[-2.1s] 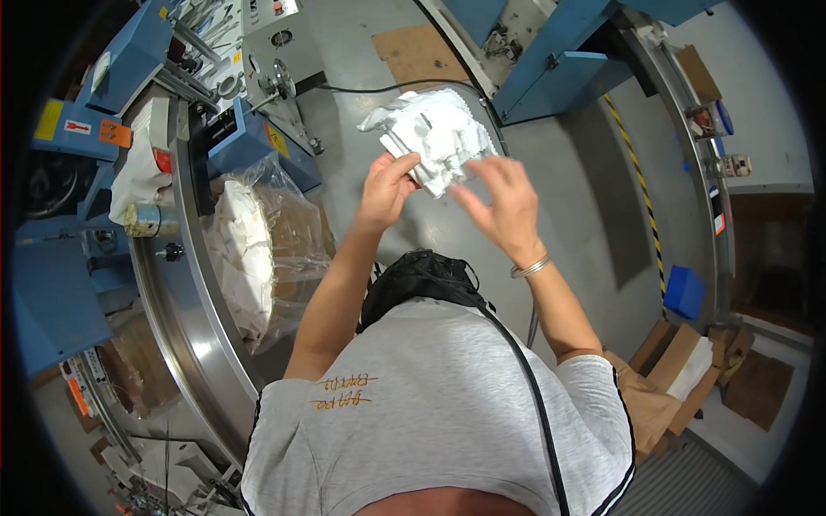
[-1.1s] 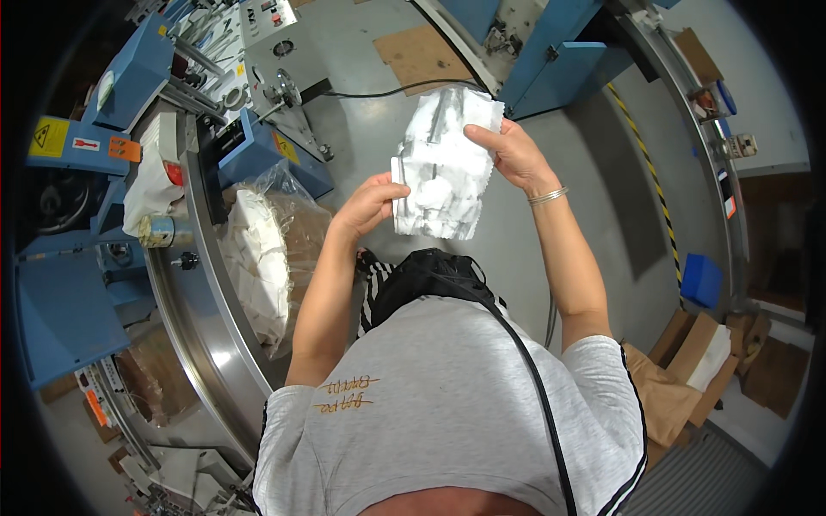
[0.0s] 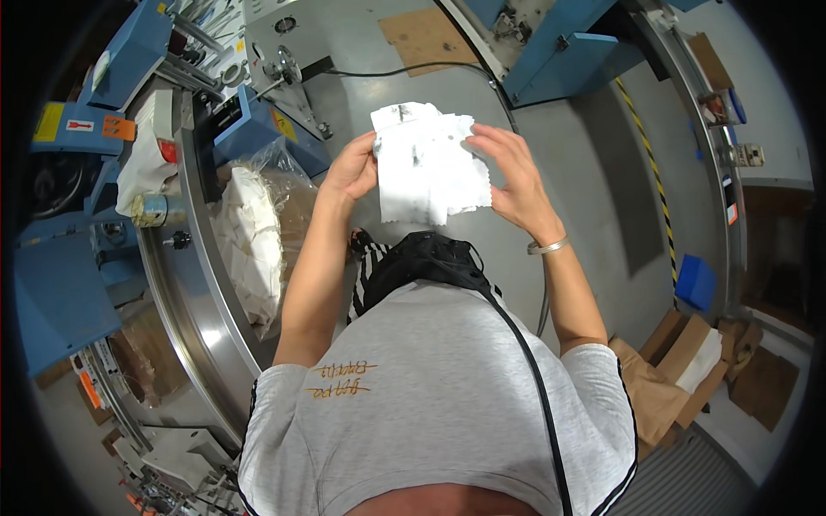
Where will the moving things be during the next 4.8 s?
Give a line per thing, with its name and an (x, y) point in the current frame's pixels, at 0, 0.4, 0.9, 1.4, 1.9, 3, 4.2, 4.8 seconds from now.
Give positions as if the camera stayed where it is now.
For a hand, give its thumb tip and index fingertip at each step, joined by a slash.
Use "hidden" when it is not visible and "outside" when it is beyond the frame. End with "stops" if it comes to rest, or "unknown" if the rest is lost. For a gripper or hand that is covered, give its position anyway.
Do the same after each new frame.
stained white rag with zigzag edges: (431, 168) (423, 171) (467, 109) (511, 100) (434, 208) (490, 127) (477, 147) (454, 151)
folded white cloth pad with dark smudge: (400, 114) (409, 118) (399, 147) (380, 143) (422, 142) (450, 161) (414, 161) (422, 163)
left hand: (385, 133)/(405, 127) (394, 135)/(418, 130) (393, 143)/(412, 135) (345, 147)/(370, 134) (377, 138)/(401, 118) (429, 144)/(445, 140) (392, 141)/(421, 137) (419, 163)/(415, 141)
right hand: (477, 178)/(471, 141) (458, 176)/(440, 152) (506, 79)/(496, 72) (556, 85)/(541, 71) (457, 136)/(434, 136) (483, 136)/(476, 131) (486, 144)/(480, 139) (439, 171)/(442, 154)

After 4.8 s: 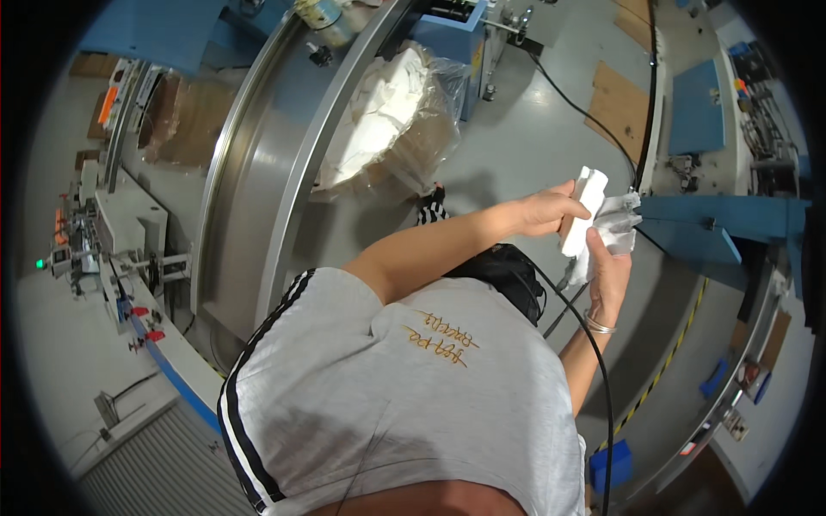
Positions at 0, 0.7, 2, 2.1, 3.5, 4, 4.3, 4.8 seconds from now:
stained white rag with zigzag edges: (612, 228) (580, 233) (572, 249) (572, 250) (574, 264) stops
folded white cloth pad with dark smudge: (583, 210) (412, 164) (401, 138) (399, 137) hidden hidden hidden hidden
left hand: (587, 210)/(591, 190) (408, 167)/(409, 160) (405, 152)/(403, 151) (401, 149)/(398, 146) (374, 155)/(365, 155) (381, 156)/(370, 152) (385, 159)/(372, 151) (367, 156)/(361, 154)
right hand: (592, 230)/(599, 219) (587, 227)/(595, 219) (584, 246)/(592, 242) (584, 246)/(592, 242) (586, 260)/(592, 259) stops

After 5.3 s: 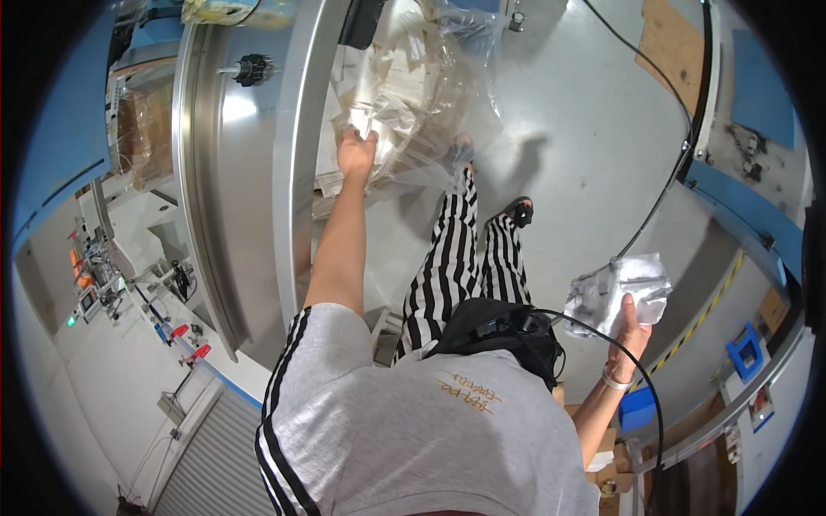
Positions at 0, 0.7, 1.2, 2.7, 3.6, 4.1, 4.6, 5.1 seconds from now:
stained white rag with zigzag edges: (616, 293) (610, 270) (604, 253) (699, 289) (722, 318) (614, 368) (709, 329) (630, 363)
clean white cloth stack: (361, 120) (397, 124) (440, 131) (631, 232) (687, 310) (670, 326) (656, 357) (651, 339)
left hand: (368, 138)/(356, 132) (313, 155)/(309, 152) (410, 173)/(408, 145) (609, 223)/(634, 201) (672, 309)/(694, 283) (657, 327)/(676, 292) (633, 338)/(657, 359) (623, 330)/(653, 347)
right hand: (630, 297)/(635, 289) (629, 279)/(633, 265) (613, 260)/(615, 243) (690, 294)/(698, 276) (696, 335)/(690, 302) (671, 354)/(683, 323) (687, 364)/(694, 335) (676, 346)/(669, 325)

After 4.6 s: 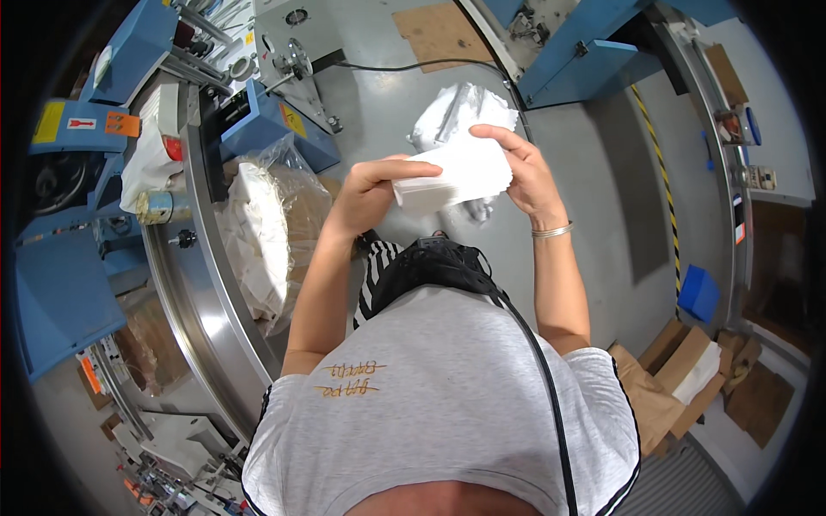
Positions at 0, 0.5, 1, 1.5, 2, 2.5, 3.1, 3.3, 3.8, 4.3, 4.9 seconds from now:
stained white rag with zigzag edges: (462, 116) (472, 206) (515, 132) (459, 148) (449, 155) (431, 150) (458, 149) (460, 130) (491, 101) (448, 97) (446, 117)
clean white cloth stack: (452, 174) (440, 173) (396, 130) hidden hidden hidden (402, 163) (426, 150) (449, 158) (477, 200) (371, 174)
left hand: (407, 183)/(434, 170) (402, 189)/(430, 171) (379, 148)/(369, 124) (418, 161)/(424, 142) (403, 152)/(409, 139) (395, 135)/(409, 128) (417, 145)/(427, 125) (420, 144)/(426, 122) (428, 160)/(435, 138) (452, 197)/(468, 128) (342, 175)/(367, 114)
right hand: (491, 149)/(472, 134) (474, 155)/(462, 157) (544, 127)/(540, 115) (490, 194)/(495, 196) (491, 193)/(495, 200) (471, 175)/(474, 150) (474, 138)/(470, 135) (480, 126)/(473, 129) (515, 89)/(503, 96) (480, 115)/(487, 109) (526, 82)/(513, 85)

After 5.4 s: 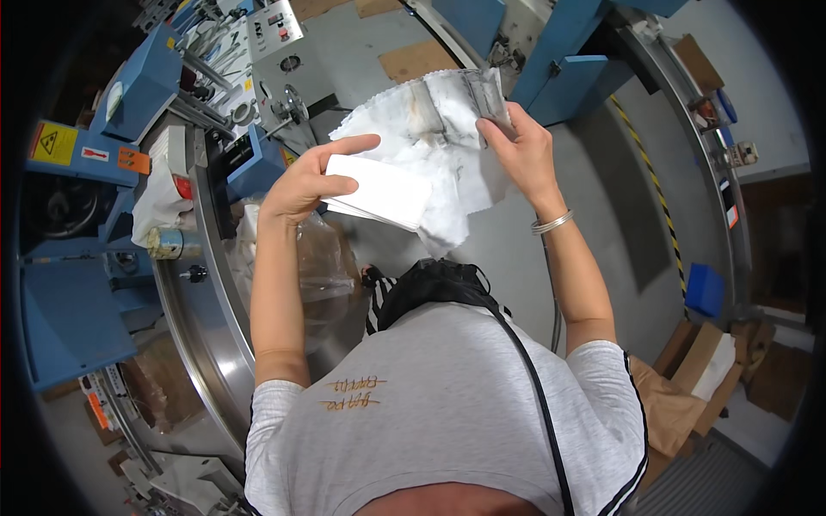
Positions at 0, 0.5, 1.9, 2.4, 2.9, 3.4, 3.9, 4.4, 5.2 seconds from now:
stained white rag with zigzag edges: (432, 144) (420, 126) (407, 149) (413, 172) (449, 157) (467, 157) (475, 187) (477, 178) (490, 136)
clean white cloth stack: (378, 192) (417, 201) (376, 225) (358, 229) (410, 219) (417, 217) (416, 229) (412, 225) (445, 217)
left hand: (356, 189)/(375, 142) (398, 198)/(409, 144) (341, 220)/(377, 164) (327, 224)/(362, 162) (386, 223)/(399, 173) (389, 228)/(423, 196) (397, 224)/(421, 202) (396, 217)/(420, 198) (424, 217)/(436, 196)
right hand: (484, 126)/(488, 114) (462, 152)/(466, 134) (458, 178)/(469, 124) (450, 181)/(439, 167) (489, 180)/(474, 163) (513, 179)/(500, 165) (514, 183)/(508, 171) (505, 155)/(500, 144) (522, 127)/(521, 112)

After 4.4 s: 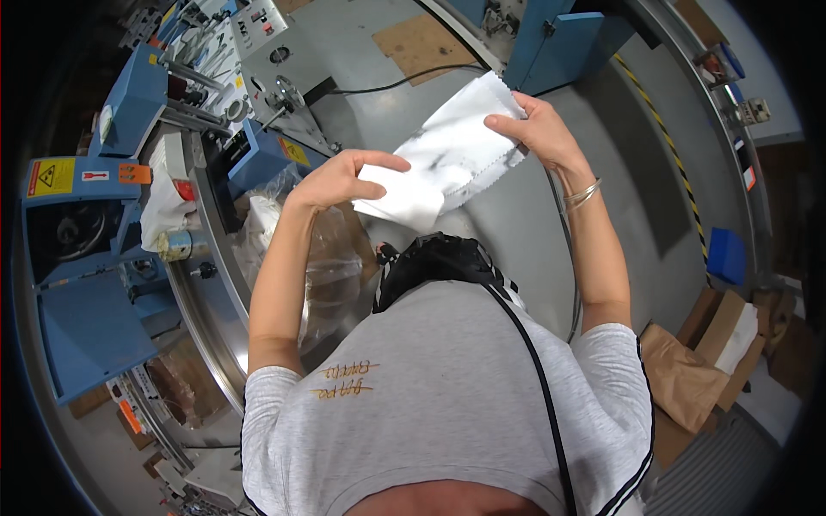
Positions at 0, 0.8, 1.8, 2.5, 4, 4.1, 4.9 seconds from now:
stained white rag with zigzag edges: (462, 144) (471, 99) (480, 99) (454, 102) (448, 136) (449, 136) (443, 142)
clean white cloth stack: (400, 199) (436, 188) (480, 155) hidden (390, 178) (389, 180) (367, 183)
left hand: (381, 192)/(406, 170) (413, 189)/(425, 166) (455, 152)/(475, 128) (448, 132)/(445, 129) (399, 157)/(396, 147) (397, 157)/(394, 148) (375, 155)/(378, 154)
right hand: (489, 117)/(485, 107) (503, 86)/(501, 72) (532, 96)/(528, 87) (476, 145)/(489, 102) (505, 110)/(503, 109) (510, 107)/(508, 107) (513, 97)/(525, 95)

